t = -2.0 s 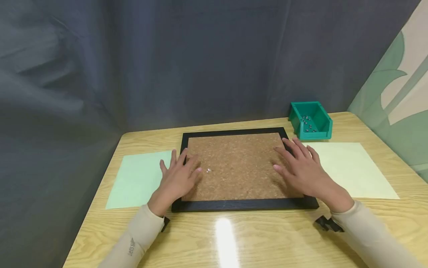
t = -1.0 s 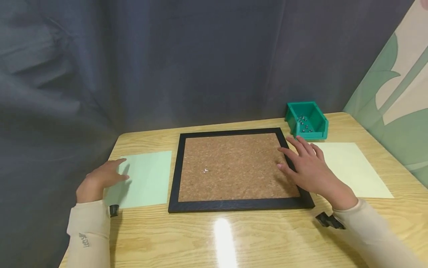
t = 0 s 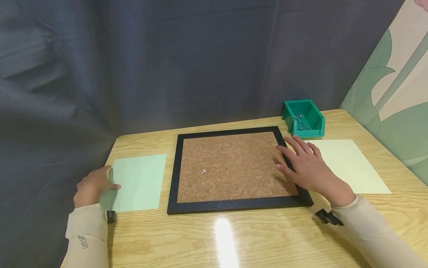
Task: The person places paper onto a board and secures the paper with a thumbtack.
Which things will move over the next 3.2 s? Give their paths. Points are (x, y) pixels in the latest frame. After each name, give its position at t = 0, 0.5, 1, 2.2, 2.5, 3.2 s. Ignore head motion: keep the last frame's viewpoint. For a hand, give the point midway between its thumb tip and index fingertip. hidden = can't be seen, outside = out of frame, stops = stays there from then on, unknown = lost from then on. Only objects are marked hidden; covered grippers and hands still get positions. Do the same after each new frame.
light green paper sheet: (134, 183) (138, 181) (139, 180) (131, 172) (133, 176) (130, 164)
left hand: (118, 176) (123, 176) (128, 173) (114, 169) (115, 165) (104, 156)
right hand: (281, 157) (280, 157) (280, 158) (281, 158) (282, 158) (317, 140)

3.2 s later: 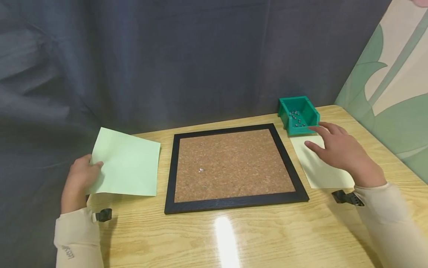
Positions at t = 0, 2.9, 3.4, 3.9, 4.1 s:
light green paper sheet: (126, 165) (143, 155) (144, 155) (145, 153) (148, 151)
pale yellow paper sheet: (329, 167) hidden hidden hidden (329, 114)
left hand: (100, 158) (122, 149) (124, 149) (124, 146) (127, 144)

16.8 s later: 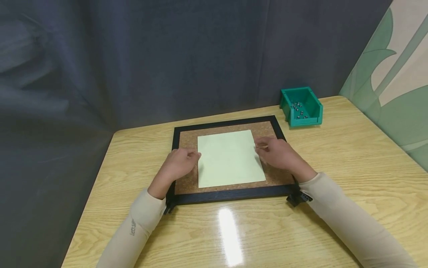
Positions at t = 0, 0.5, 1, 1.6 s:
left hand: (205, 155) (208, 153) (217, 175) (214, 178)
right hand: (260, 145) (259, 146) (253, 169) (256, 172)

